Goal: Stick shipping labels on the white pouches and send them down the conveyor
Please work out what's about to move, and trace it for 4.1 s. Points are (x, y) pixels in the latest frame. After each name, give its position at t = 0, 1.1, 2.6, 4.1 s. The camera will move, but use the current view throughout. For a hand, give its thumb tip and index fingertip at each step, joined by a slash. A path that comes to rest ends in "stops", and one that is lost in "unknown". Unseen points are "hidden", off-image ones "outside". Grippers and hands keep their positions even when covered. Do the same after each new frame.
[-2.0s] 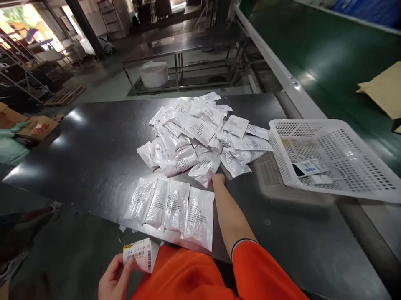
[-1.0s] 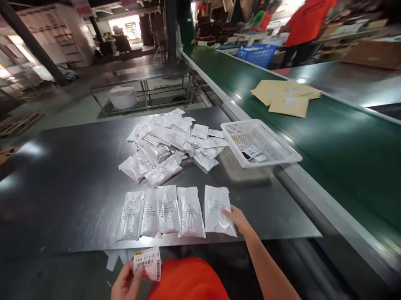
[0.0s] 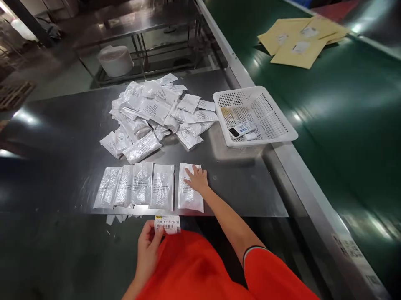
strip of shipping labels: (167, 224) (193, 214) (192, 235) (160, 214)
white pouch: (190, 187) (190, 181) (191, 188) (200, 190)
left hand: (162, 226)/(163, 227) (184, 220)/(181, 227) (194, 237)/(194, 236) unknown
right hand: (185, 179)/(186, 169) (191, 177)/(191, 179) (190, 174)/(190, 171) (162, 173)/(162, 175)

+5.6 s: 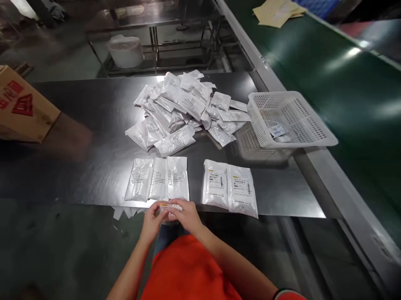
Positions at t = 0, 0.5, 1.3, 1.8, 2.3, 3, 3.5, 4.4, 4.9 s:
strip of shipping labels: (169, 208) (176, 209) (150, 214) (146, 224) (152, 205) (154, 195) (150, 224) (137, 200) (126, 202)
white pouch: (177, 178) (178, 174) (183, 179) (192, 181) stops
white pouch: (159, 178) (159, 178) (159, 178) (159, 178) (159, 178) (162, 174) (161, 180) (171, 177) (170, 179)
right hand: (171, 206)/(169, 205) (175, 168)/(174, 170) (176, 179)/(177, 170) (143, 208)/(144, 208) (155, 191)/(154, 193) (158, 173)/(157, 176) (154, 172)/(158, 164) (156, 179)/(156, 173) (129, 189)/(129, 191)

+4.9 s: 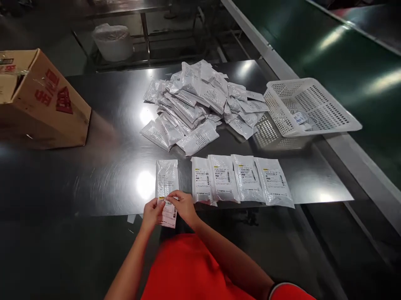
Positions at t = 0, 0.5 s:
left hand: (166, 200)/(167, 204) (166, 227)/(169, 232)
right hand: (167, 197)/(167, 200) (165, 169)/(165, 170)

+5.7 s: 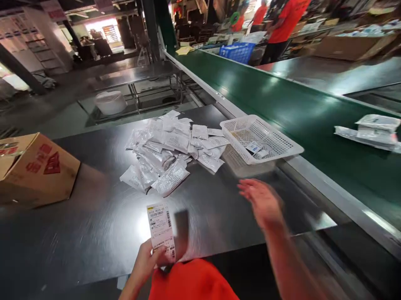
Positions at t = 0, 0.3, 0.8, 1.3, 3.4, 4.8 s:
strip of shipping labels: (161, 232) (153, 247) (142, 256) (143, 267) (158, 260) (179, 259)
white pouch: (171, 179) (171, 179) (169, 177) (180, 202) (138, 237) (132, 240)
white pouch: (147, 171) (147, 171) (147, 171) (147, 171) (167, 221) (149, 233)
white pouch: (133, 178) (133, 178) (133, 178) (133, 178) (187, 222) (172, 226)
left hand: (165, 246)/(168, 240) (157, 263)/(156, 245) (133, 248)/(135, 254) (134, 262)/(136, 267) (152, 254)/(155, 257) (173, 254)/(176, 252)
right hand: (232, 191)/(226, 184) (145, 231)/(147, 229) (167, 191)/(163, 187) (178, 196)/(179, 196) (174, 251)/(168, 233) (183, 180)/(183, 181)

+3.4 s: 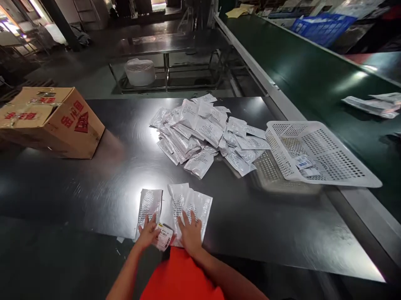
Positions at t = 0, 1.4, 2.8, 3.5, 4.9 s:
strip of shipping labels: (163, 237) (182, 243) (197, 246) (205, 242) (243, 266)
white pouch: (178, 207) (158, 212) stops
white pouch: (197, 213) (181, 212) (171, 213) stops
white pouch: (200, 163) (200, 163) (199, 216) stops
white pouch: (239, 163) (239, 163) (241, 163) (240, 215) (237, 222)
left hand: (158, 230)/(160, 233) (178, 238)/(181, 236) (195, 241)/(193, 239) (204, 237)/(200, 240) unknown
right hand: (178, 234)/(176, 217) (203, 172)/(203, 174) (244, 179)/(246, 170) (236, 240)/(236, 230) (238, 229)/(237, 231)

